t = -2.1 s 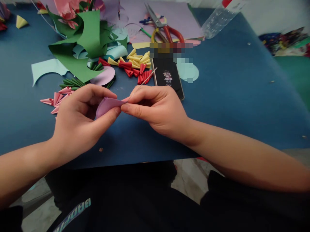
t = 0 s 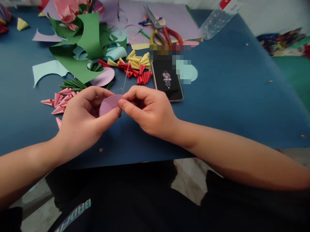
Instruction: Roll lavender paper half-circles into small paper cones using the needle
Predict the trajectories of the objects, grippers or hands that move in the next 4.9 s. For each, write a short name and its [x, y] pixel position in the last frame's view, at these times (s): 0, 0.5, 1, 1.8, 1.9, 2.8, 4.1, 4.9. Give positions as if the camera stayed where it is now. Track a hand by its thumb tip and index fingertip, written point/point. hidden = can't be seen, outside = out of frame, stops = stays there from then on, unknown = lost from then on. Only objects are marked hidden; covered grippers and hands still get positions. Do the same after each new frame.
lavender paper half-circle: [110, 104] [111, 106] [112, 107] [112, 108] [112, 108] [112, 110] [113, 112] [113, 114]
long thin metal needle: [124, 82] [128, 86] [128, 85] [129, 85] [128, 87] [126, 84] [134, 91] [134, 92]
left hand: [133, 114]/[116, 102] [125, 113]/[116, 114] [127, 114]/[119, 119] [121, 112]/[116, 118] [122, 113]/[115, 120] [121, 113]/[117, 120] [119, 114]/[113, 123] [119, 113]/[115, 123]
right hand: [112, 108]/[120, 109] [115, 109]/[122, 112] [113, 111]/[121, 107] [116, 110]/[119, 111] [116, 111]/[120, 112] [114, 114]/[120, 112] [115, 116]/[120, 115] [115, 117]/[120, 114]

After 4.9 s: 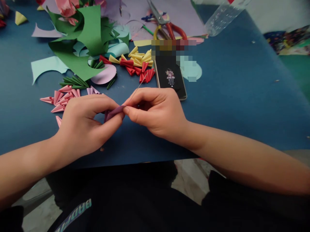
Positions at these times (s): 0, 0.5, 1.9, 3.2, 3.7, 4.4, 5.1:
long thin metal needle: [137, 90] [134, 84] [138, 81] [136, 88] [135, 94] [133, 97] [133, 95]
left hand: [121, 112]/[117, 122] [119, 110]/[114, 122] [121, 113]/[121, 120] [119, 112]/[119, 119] [118, 116]/[122, 119] [118, 119]/[120, 123] [116, 116]/[117, 121]
right hand: [117, 115]/[122, 112] [121, 110]/[120, 112] [118, 116]/[123, 115] [121, 112]/[120, 114] [122, 114]/[120, 118] [119, 116]/[122, 120] [119, 113]/[120, 118]

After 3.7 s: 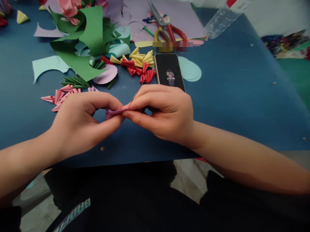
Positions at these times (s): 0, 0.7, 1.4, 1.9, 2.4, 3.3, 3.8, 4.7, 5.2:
lavender paper half-circle: [115, 113] [113, 116] [114, 115] [114, 116] [113, 115] [120, 109] [120, 97] [116, 104] [120, 106]
long thin metal needle: [136, 93] [135, 97] [135, 94] [128, 97] [134, 97] [146, 78] [148, 72] [156, 78] [164, 82]
left hand: [119, 115]/[123, 118] [119, 118]/[121, 122] [118, 115]/[119, 120] [118, 119]/[119, 123] [119, 118]/[120, 121] [129, 123]/[127, 107] [133, 111]/[119, 80] [136, 113]/[115, 104] [134, 115]/[125, 111]
right hand: [124, 113]/[122, 117] [121, 115]/[124, 119] [121, 112]/[122, 117] [120, 115]/[125, 119] [124, 114]/[120, 117] [121, 109]/[128, 109] [123, 95]/[126, 100] [118, 111]/[127, 110] [119, 117]/[132, 114]

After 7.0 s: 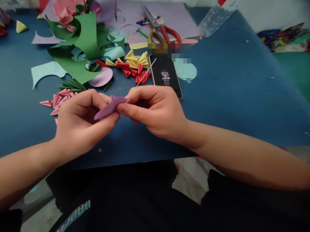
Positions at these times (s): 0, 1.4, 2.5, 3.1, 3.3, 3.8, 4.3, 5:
lavender paper half-circle: [111, 106] [111, 105] [114, 108] [115, 109] [114, 109] [117, 110] [115, 109] [113, 107]
long thin metal needle: [142, 78] [143, 79] [136, 81] [137, 87] [137, 84] [136, 85] [132, 86] [129, 82]
left hand: [126, 115]/[104, 122] [124, 116]/[98, 125] [121, 116]/[106, 123] [122, 116]/[116, 119] [121, 116]/[116, 119] [122, 116]/[118, 119] [123, 115]/[115, 117] [118, 113]/[114, 111]
right hand: [111, 120]/[124, 116] [115, 118]/[120, 113] [112, 116]/[122, 112] [111, 118]/[123, 113] [114, 116]/[121, 114] [115, 113]/[126, 114] [116, 113]/[130, 114] [111, 112]/[120, 101]

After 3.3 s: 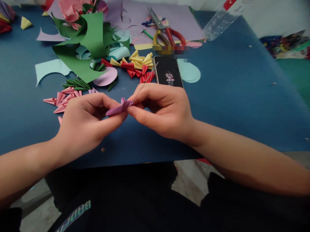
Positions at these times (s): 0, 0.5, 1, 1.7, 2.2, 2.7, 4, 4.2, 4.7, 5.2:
lavender paper half-circle: [120, 108] [123, 109] [121, 108] [119, 106] [118, 108] [115, 109] [121, 101] [119, 100] [117, 105] [117, 105]
long thin metal needle: [145, 83] [144, 85] [139, 85] [137, 81] [141, 85] [137, 87] [140, 84] [139, 78] [141, 87] [142, 83]
left hand: [126, 115]/[121, 118] [128, 115]/[124, 119] [128, 114]/[121, 116] [123, 112]/[120, 110] [124, 115]/[121, 111] [121, 114]/[119, 111] [129, 113]/[119, 104] [133, 112]/[119, 104] [132, 115]/[118, 111] [133, 119]/[123, 112]
right hand: [120, 114]/[127, 113] [121, 112]/[132, 113] [123, 112]/[136, 114] [118, 111]/[126, 100] [122, 109]/[123, 107] [124, 107]/[124, 107] [122, 105]/[128, 96] [126, 106]/[123, 100] [121, 118]/[126, 114] [122, 115]/[125, 111]

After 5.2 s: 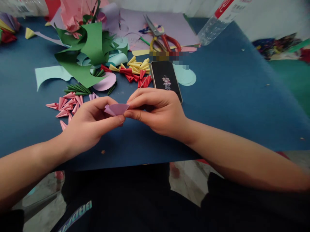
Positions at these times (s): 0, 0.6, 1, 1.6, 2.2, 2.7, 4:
long thin metal needle: [139, 90] [142, 92] [136, 91] [138, 93] [133, 89] [138, 95] [145, 96]
right hand: [121, 120]/[124, 115] [120, 120]/[128, 119] [120, 119]/[123, 117] [120, 123]/[127, 118] [120, 120]/[122, 115] [121, 128]/[129, 121] [121, 122]/[129, 118]

